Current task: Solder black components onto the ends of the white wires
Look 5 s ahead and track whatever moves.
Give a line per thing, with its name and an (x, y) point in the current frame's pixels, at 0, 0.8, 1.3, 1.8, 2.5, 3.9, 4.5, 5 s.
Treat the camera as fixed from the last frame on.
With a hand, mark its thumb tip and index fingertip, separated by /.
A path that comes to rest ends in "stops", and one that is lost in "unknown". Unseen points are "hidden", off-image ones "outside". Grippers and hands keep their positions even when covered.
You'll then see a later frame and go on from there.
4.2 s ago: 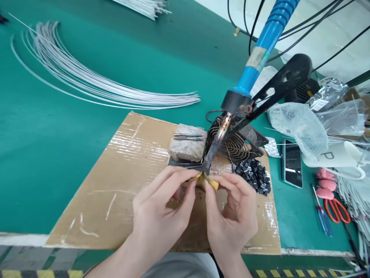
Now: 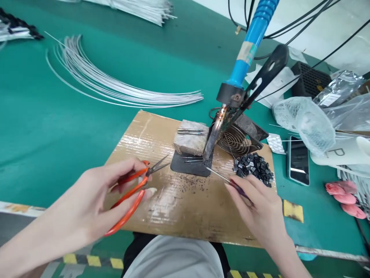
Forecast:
orange-handled scissors: (134, 188) (153, 185) (162, 177) (170, 170) hidden (164, 179) (168, 175) (170, 169)
small screwdriver: (231, 184) (221, 176) (228, 188) (249, 179) (245, 167) (244, 166) (247, 168) (296, 190)
bunch of spare soldering tips: (194, 160) (196, 173) (198, 184) stops
left hand: (152, 174)/(149, 172) (164, 179)/(162, 176) unknown
right hand: (232, 184)/(226, 181) (221, 174)/(219, 176) (227, 183)/(223, 185) (241, 178)/(238, 179) (238, 159)/(242, 182) (229, 163)/(249, 171) (234, 161)/(249, 169) (278, 177)/(282, 188)

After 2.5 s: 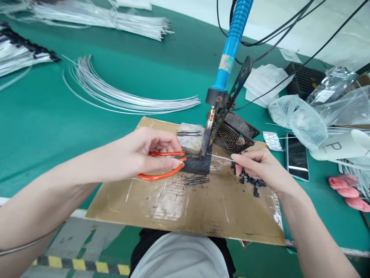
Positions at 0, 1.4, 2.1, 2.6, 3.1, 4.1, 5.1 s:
orange-handled scissors: hidden (165, 175) (169, 174) (171, 168) (138, 160) (133, 159) (133, 159)
small screwdriver: (235, 161) (236, 160) (238, 162) (281, 178) (286, 181) (252, 211) (225, 194)
metal soldering tip: hidden hidden hidden hidden hidden (176, 189) (212, 191)
right hand: (230, 155)/(237, 177) (224, 160)/(244, 167) (229, 158)/(244, 165) (272, 171)/(277, 182) (281, 178)/(278, 189) (233, 201)/(232, 205) (207, 194)/(206, 196)

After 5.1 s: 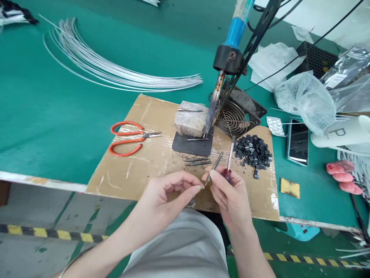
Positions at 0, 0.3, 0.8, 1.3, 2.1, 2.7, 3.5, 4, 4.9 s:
metal soldering tip: (214, 168) (212, 165) (211, 163) (216, 161) (214, 164) (213, 165) (212, 163) (211, 161) (210, 160)
left hand: (202, 187)/(202, 191) (201, 187)/(205, 186) (198, 188)/(205, 187) (198, 186)/(200, 198) (200, 184)/(208, 185) (207, 188)/(206, 193) (197, 186)/(205, 183) stops
right hand: (210, 169)/(208, 173) (208, 166)/(207, 172) (208, 163)/(207, 169) (210, 162)/(210, 171) (212, 163)/(207, 164) (211, 165)/(206, 167) (209, 163)/(206, 171) (205, 162)/(207, 169) (202, 163)/(206, 169)

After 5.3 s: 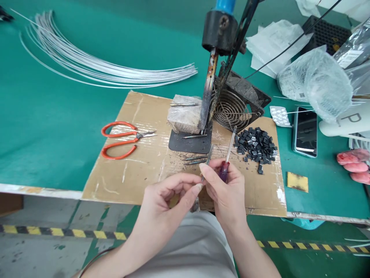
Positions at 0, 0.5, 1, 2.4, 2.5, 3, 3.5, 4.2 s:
small screwdriver: (225, 164) (226, 163) (225, 162) (218, 154) (216, 153) (217, 148) (237, 145) (243, 143)
metal soldering tip: (209, 158) (208, 157) (207, 155) (200, 144) (199, 142) (200, 139) (198, 139) (199, 134)
left hand: (200, 187)/(204, 184) (200, 189)/(204, 183) (202, 188)/(204, 183) (199, 171)/(196, 173) (198, 169)/(195, 172) (202, 165)/(198, 167) (205, 153)/(197, 154) (207, 143)/(200, 142)
right hand: (200, 163)/(205, 168) (198, 163)/(204, 168) (197, 162)/(203, 167) (191, 153)/(196, 157) (191, 151)/(195, 155) (193, 147)/(197, 150) (233, 144)/(228, 148) (235, 138)/(237, 137)

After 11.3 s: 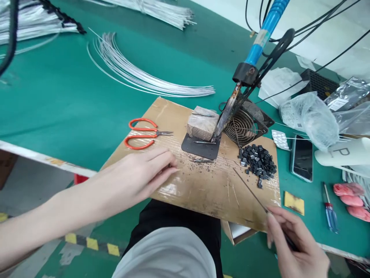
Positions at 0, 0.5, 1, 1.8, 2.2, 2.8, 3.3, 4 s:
flat metal file: (257, 199) (241, 196) (243, 201) (205, 219) (207, 204) (202, 214) (198, 201) (200, 207)
metal soldering tip: hidden (166, 166) (187, 217) (193, 212) (197, 210) (196, 212) stops
left hand: (174, 166)/(171, 173) (167, 167)/(167, 167) (184, 215)/(185, 225) (196, 209)/(182, 244) (195, 209)/(181, 248) (197, 209)/(181, 246) (192, 213)/(182, 243) (192, 217)/(181, 241)
right hand: (267, 217)/(267, 210) (247, 210)/(246, 203) (248, 219)/(245, 206) (225, 247)/(210, 227) (224, 233)/(216, 216) (223, 240)/(210, 219) (219, 238)/(206, 216) (218, 237)/(204, 220)

